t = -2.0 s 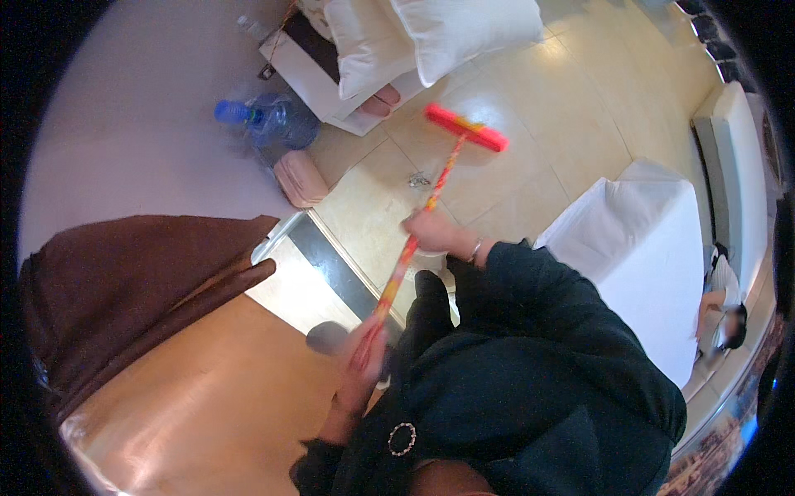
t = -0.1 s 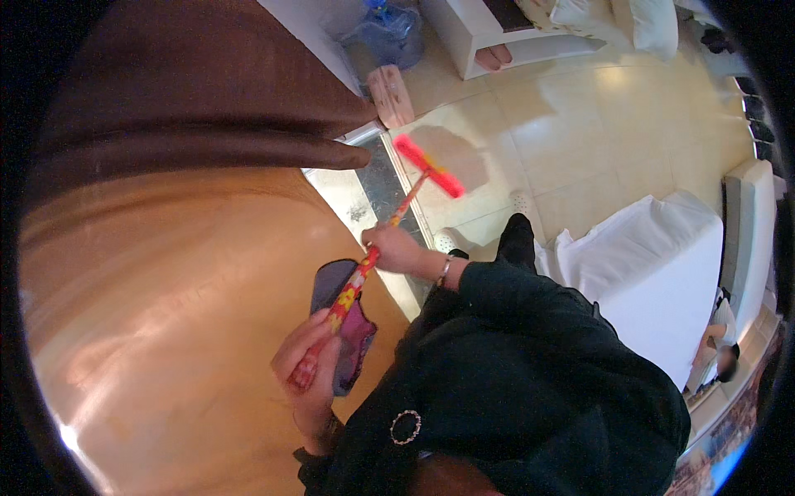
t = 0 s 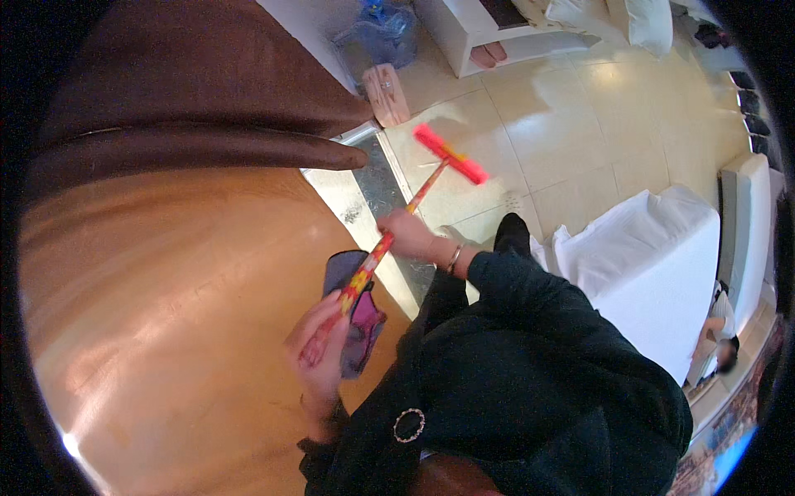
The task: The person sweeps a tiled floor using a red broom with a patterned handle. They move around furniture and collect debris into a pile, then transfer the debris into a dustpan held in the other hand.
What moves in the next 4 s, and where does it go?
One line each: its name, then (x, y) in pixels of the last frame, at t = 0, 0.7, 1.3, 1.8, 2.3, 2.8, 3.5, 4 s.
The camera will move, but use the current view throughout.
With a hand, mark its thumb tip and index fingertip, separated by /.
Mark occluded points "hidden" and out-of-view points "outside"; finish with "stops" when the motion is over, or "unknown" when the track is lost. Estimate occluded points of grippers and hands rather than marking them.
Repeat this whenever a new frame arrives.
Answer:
red broom with patterned handle: (414, 205) (428, 222) (534, 233) (476, 244) (431, 261) (292, 317) (273, 287) (296, 252)
gray and pink cloth: (355, 312) (362, 306) (529, 272) (398, 373) (394, 336) (247, 357) (245, 353) (278, 312)
left hand: (345, 318)/(338, 302) (369, 346)/(366, 329) (523, 268)/(521, 253) (458, 383)/(451, 363) (389, 313)/(388, 302) (269, 387)/(262, 374) (233, 344)/(228, 335) (250, 307)/(249, 299)
right hand: (385, 242)/(387, 234) (382, 262)/(384, 251) (519, 238)/(520, 232) (427, 284)/(433, 278) (423, 259)/(431, 257) (301, 305)/(302, 297) (289, 285)/(290, 277) (310, 252)/(312, 247)

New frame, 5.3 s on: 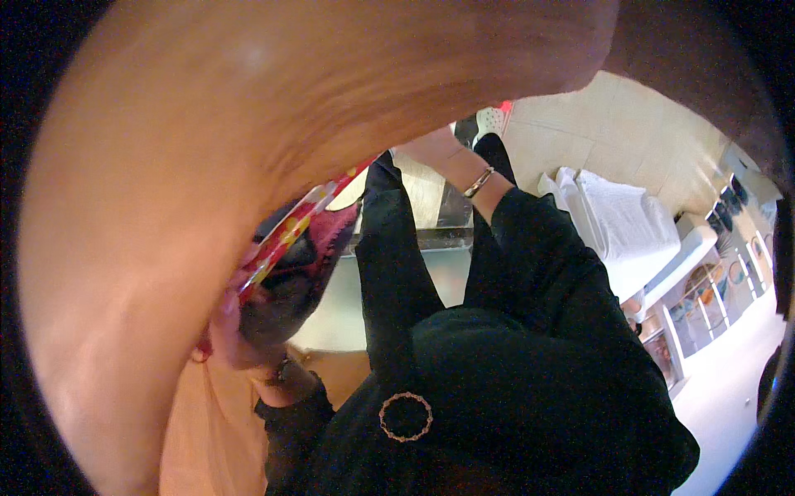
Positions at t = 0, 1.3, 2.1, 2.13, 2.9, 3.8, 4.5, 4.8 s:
red broom with patterned handle: (325, 195) (83, 217) (214, 101) (191, 105) (82, 161) (236, 66) (161, 79) (45, 215)
gray and pink cloth: (296, 270) (90, 373) (118, 257) (103, 260) (44, 251) (63, 219) (89, 252) (40, 332)
left hand: (235, 295)/(227, 285) (75, 399)/(72, 380) (92, 253)/(92, 239) (79, 274)/(81, 258) unknown
right hand: (382, 127)/(378, 105) (108, 192)/(108, 191) (277, 86)/(282, 84) (257, 94)/(261, 92) (134, 138)/(140, 134) (322, 62)/(328, 56) (221, 65)/(212, 68) (81, 176)/(76, 178)

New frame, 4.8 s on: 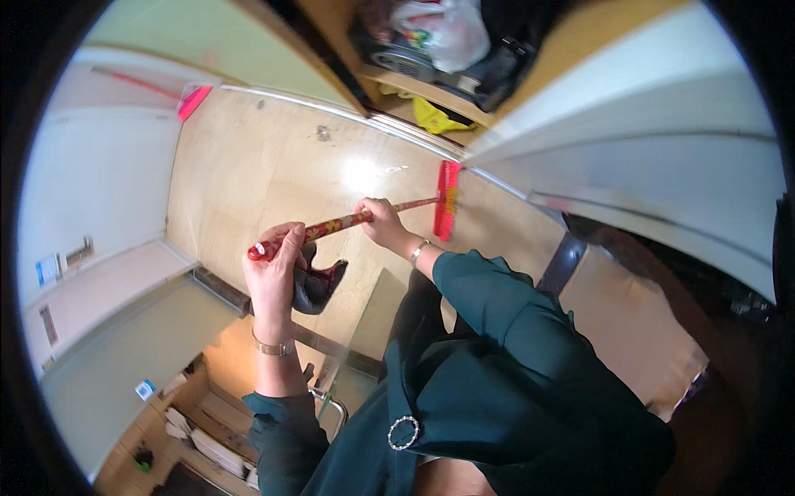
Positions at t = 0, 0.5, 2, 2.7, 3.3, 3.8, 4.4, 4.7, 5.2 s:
red broom with patterned handle: (365, 217) (294, 216) (234, 143) (150, 137) (144, 143) (147, 126) (236, 196) (203, 154) (176, 134)
gray and pink cloth: (316, 281) (235, 303) (184, 129) (109, 161) (98, 163) (89, 155) (179, 188) (124, 154) (123, 156)
left hand: (298, 225)/(302, 228) (233, 263)/(225, 261) (186, 136)/(192, 134) (111, 145)/(116, 142) (105, 146)/(109, 144) (90, 144)/(94, 141) (187, 179)/(198, 178) (131, 137)/(138, 133) (130, 133)/(137, 132)
right hand: (365, 216)/(361, 212) (320, 218)/(319, 216) (259, 161)/(261, 157) (169, 144)/(169, 140) (162, 149)/(165, 147) (143, 136)/(144, 133) (257, 201)/(261, 197) (195, 145)/(198, 143) (196, 141)/(198, 138)

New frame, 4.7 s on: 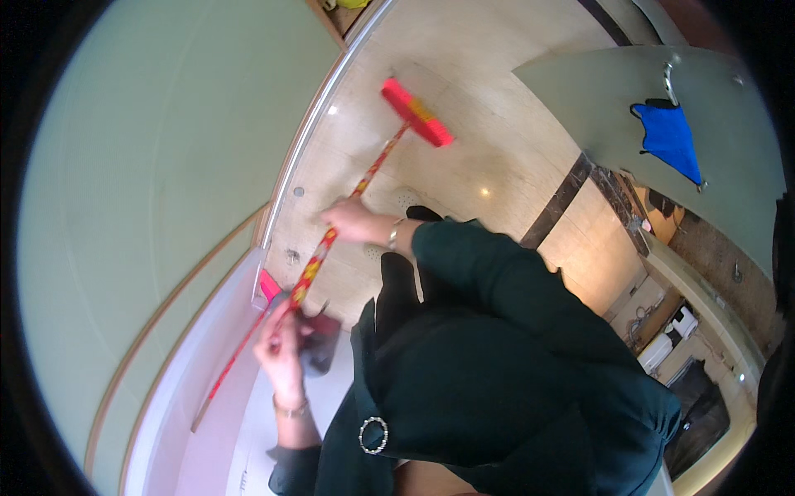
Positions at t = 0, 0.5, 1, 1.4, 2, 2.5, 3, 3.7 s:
red broom with patterned handle: (358, 192) (311, 247) (283, 336) (274, 382) (267, 321) (278, 317) (267, 303) (240, 343)
pink broom with wood-tipped red handle: (231, 362) (231, 362) (231, 362) (231, 362) (231, 362) (227, 351) (275, 394) (324, 409)
gray and pink cloth: (316, 340) (318, 351) (304, 423) (292, 446) (254, 431) (224, 391) (279, 456) (302, 466)
left hand: (289, 317)/(289, 304) (283, 334)/(286, 321) (284, 416)/(285, 409) (279, 438)/(270, 431) (218, 431)/(218, 426) (195, 393)/(201, 389) (262, 453)/(261, 450) (303, 465)/(302, 463)
right hand: (335, 231)/(334, 227) (330, 229)/(326, 229) (304, 336)/(302, 336) (291, 358)/(289, 354) (271, 330)/(267, 323) (278, 321)/(280, 313) (263, 310)/(265, 297) (240, 350)/(242, 341)

